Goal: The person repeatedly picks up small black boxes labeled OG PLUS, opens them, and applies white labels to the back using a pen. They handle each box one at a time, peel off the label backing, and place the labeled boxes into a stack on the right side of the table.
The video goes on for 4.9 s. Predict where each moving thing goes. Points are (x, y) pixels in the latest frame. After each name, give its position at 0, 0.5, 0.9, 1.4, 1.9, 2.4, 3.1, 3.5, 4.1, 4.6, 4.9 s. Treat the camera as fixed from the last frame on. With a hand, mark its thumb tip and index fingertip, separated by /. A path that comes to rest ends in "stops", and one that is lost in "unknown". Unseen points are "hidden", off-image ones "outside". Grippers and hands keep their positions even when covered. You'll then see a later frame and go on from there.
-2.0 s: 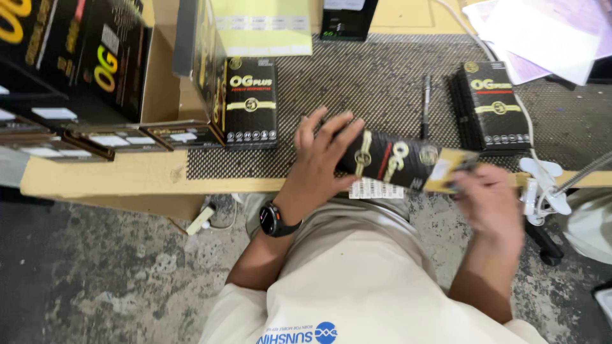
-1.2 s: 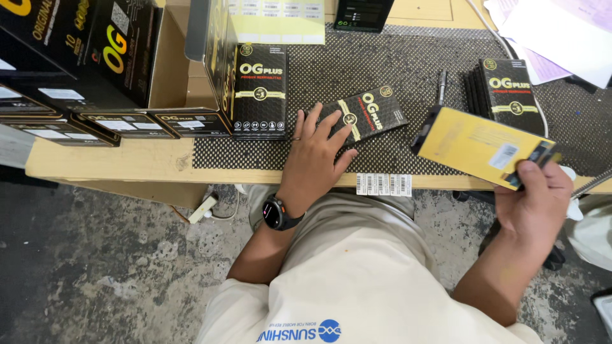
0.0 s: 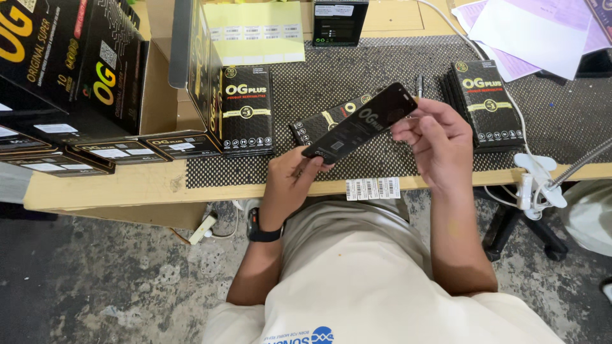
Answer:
phone screen with yellow back: (361, 124) (357, 128) (346, 120) (333, 104) (353, 132) (359, 142) (364, 147) (364, 156) (362, 162) (367, 168) (372, 172)
clear printed protective film: (361, 124) (357, 128) (340, 122) (313, 181) (365, 188) (364, 188) (364, 150) (364, 156) (362, 162) (367, 166) (374, 160)
left hand: (319, 158)/(326, 150) (327, 169)/(325, 163) (325, 169)/(317, 158) (316, 160)/(307, 152) (317, 178)/(316, 152) (328, 176)/(328, 146) (324, 176)/(328, 149) (323, 179)/(329, 152) (314, 158)/(327, 160) (318, 163)/(328, 167) (324, 168)/(334, 168)
right hand: (423, 119)/(416, 103) (415, 106)/(414, 102) (362, 118)/(362, 124) (332, 226)/(328, 225) (420, 183)/(420, 176) (417, 183)/(416, 176) (425, 153)/(425, 142) (415, 162)/(419, 159) (417, 170)/(416, 168) (419, 157)/(419, 159) (429, 148)/(428, 150)

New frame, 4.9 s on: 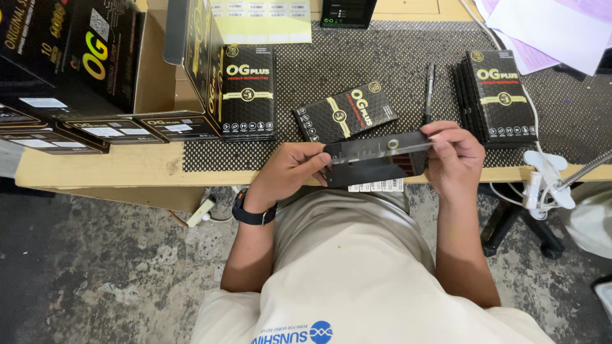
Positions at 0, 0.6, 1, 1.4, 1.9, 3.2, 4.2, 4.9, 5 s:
phone screen with yellow back: (375, 162) (371, 172) (367, 154) (342, 106) (341, 105) (319, 104) (333, 137) (351, 132) (362, 123)
clear printed protective film: (377, 150) (384, 166) (373, 152) (344, 103) (343, 105) (319, 104) (333, 137) (351, 132) (362, 123)
left hand: (325, 156)/(336, 156) (332, 161)/(323, 181) (324, 152)/(326, 168) (319, 147)/(319, 136) (317, 149)/(314, 138) (324, 160)/(309, 142) (307, 129)/(302, 95) (300, 108)/(310, 73) (315, 122)/(299, 80)
right hand: (436, 140)/(434, 142) (446, 164)/(448, 166) (446, 152)/(447, 159) (337, 180)/(323, 152) (420, 94)/(410, 64) (325, 140)/(322, 136) (350, 158)/(339, 141) (362, 160)/(353, 142) (367, 154)/(362, 134)

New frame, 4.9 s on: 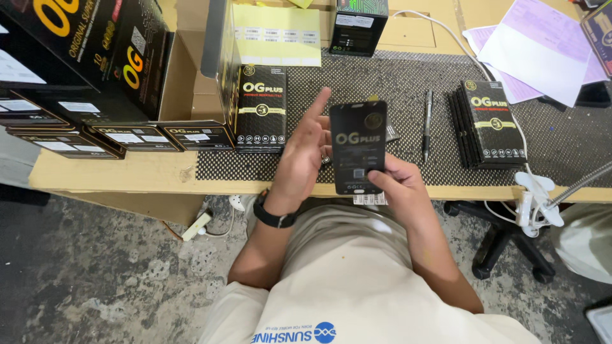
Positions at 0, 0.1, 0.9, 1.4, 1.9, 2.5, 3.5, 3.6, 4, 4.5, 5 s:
phone screen with yellow back: (359, 147) (369, 139) (346, 134) (385, 174) (382, 187) (381, 188) (387, 186) (385, 187) (384, 185) (381, 177) (355, 162)
clear printed protective film: (359, 147) (369, 139) hidden hidden hidden hidden hidden hidden hidden hidden hidden
left hand: (316, 122)/(325, 92) (329, 136)/(315, 97) (338, 159)/(346, 138) (371, 198)/(392, 194) (371, 205)/(381, 210) (373, 207)/(383, 212) (370, 210)/(389, 212) (369, 211)/(390, 211) (369, 210)/(390, 205) (365, 205)/(386, 194) (343, 189)/(352, 163)
right hand: (368, 174)/(360, 156) (373, 169)/(368, 150) (354, 183)/(360, 151) (407, 177)/(431, 161) (403, 182)/(411, 163) (405, 181)/(408, 170) (412, 138)/(428, 120) (411, 140)/(429, 118) (412, 138)/(430, 109) (435, 152)/(417, 127) (379, 168)/(406, 115)

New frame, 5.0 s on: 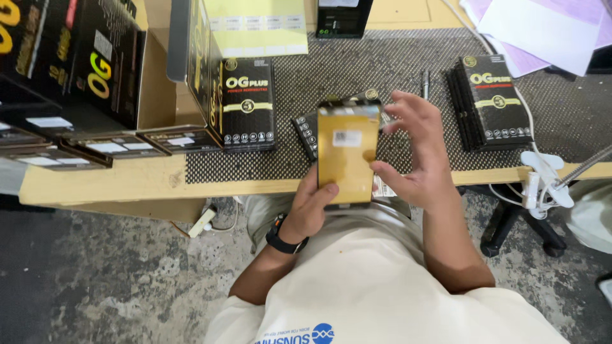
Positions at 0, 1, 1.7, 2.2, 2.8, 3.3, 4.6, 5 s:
phone screen with yellow back: (347, 155) (366, 163) (353, 152) (332, 144) (363, 156) (359, 156) (352, 158) (357, 165)
white barcode label: hidden hidden hidden (399, 185) (372, 172) (363, 167) (357, 166) (363, 171)
black and clear pen: (426, 88) (426, 88) (426, 88) (426, 88) (426, 88) (426, 88) (489, 186) (476, 194)
left hand: (336, 185)/(344, 156) (351, 193)/(370, 178) (331, 175)/(346, 145) (333, 176)/(339, 154) (352, 187)/(356, 160) (352, 188)/(359, 160) (350, 191)/(354, 161) (353, 198)/(362, 170)
right hand: (370, 162)/(394, 104) (391, 155)/(394, 138) (359, 191)/(364, 188) (430, 221)/(408, 197) (367, 174)/(380, 169) (360, 167)/(395, 160) (396, 187)/(396, 184) (379, 183)/(391, 188)

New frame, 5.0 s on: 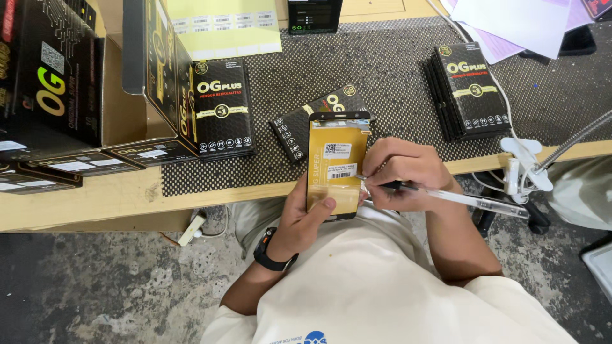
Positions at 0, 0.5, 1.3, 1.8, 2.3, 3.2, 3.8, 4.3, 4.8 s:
black OG PLUS box: (320, 120) (320, 120) (320, 120) (320, 120) (320, 120) (320, 120) (325, 147) (354, 160) (368, 174)
phone screen with yellow back: (336, 166) (335, 166) (336, 167) (290, 142) (312, 137) (420, 155) (451, 148) (438, 148) (419, 179)
clear printed protective film: hidden hidden hidden hidden hidden (420, 155) (451, 148) (438, 148) hidden
white barcode label: (342, 172) (341, 171) (341, 173) (298, 142) (319, 144) hidden hidden hidden hidden
black and clear pen: (449, 198) (439, 201) (442, 207) (424, 123) (400, 112) stops
left hand: (334, 201)/(341, 171) (328, 198)/(338, 172) (332, 200)/(340, 174) (275, 183)/(293, 143) (308, 173)/(315, 142) (385, 212)/(386, 126) (349, 177)/(337, 121) (369, 195)/(366, 124) (385, 197)/(360, 131)
right hand: (359, 184)/(371, 189) (359, 180)/(372, 188) (364, 179)/(374, 189) (387, 136)/(399, 144) (380, 158)/(375, 131) (457, 157)/(451, 160) (493, 152)/(493, 151) (468, 158)/(465, 154) (416, 217)/(416, 172)

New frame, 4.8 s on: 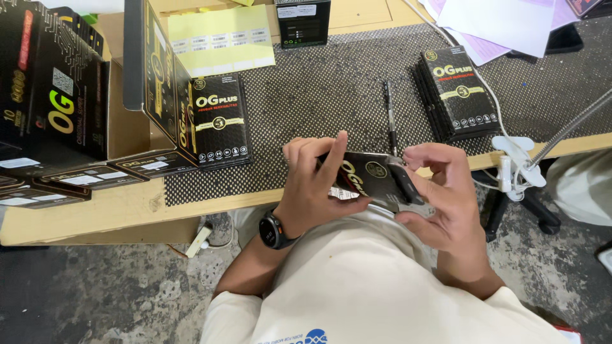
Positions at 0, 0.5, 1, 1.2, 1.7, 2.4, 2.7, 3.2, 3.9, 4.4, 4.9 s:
black OG PLUS box: (352, 177) (326, 188) (316, 192) (313, 191) (316, 194) (340, 187) (382, 176) (412, 116) (461, 79) (456, 78) (456, 86)
phone screen with yellow back: (404, 181) (352, 225) (328, 236) (328, 232) (330, 227) hidden hidden hidden hidden hidden hidden
black OG PLUS box: (218, 119) (218, 119) (218, 119) (218, 119) (218, 119) (218, 119) (218, 119) (218, 119) (228, 132) (240, 153) (347, 152)
left hand: (375, 199)/(344, 137) (323, 196)/(313, 172) (289, 204)/(291, 188) (287, 204)/(286, 189) (289, 205)/(288, 189) (335, 216)/(310, 181) (360, 193)/(343, 155) (336, 178)/(334, 158) (240, 172)/(228, 154) (218, 170)/(215, 169) (319, 174)/(300, 131)
right hand: (402, 217)/(400, 173) (369, 241)/(365, 214) (354, 241)/(362, 238) (355, 247)/(364, 225) (359, 232)/(364, 222) (361, 215)/(358, 192) (403, 181)/(403, 169) (434, 145)/(438, 122) (437, 105)/(480, 78) (435, 109)/(483, 69) (405, 152)/(416, 144)

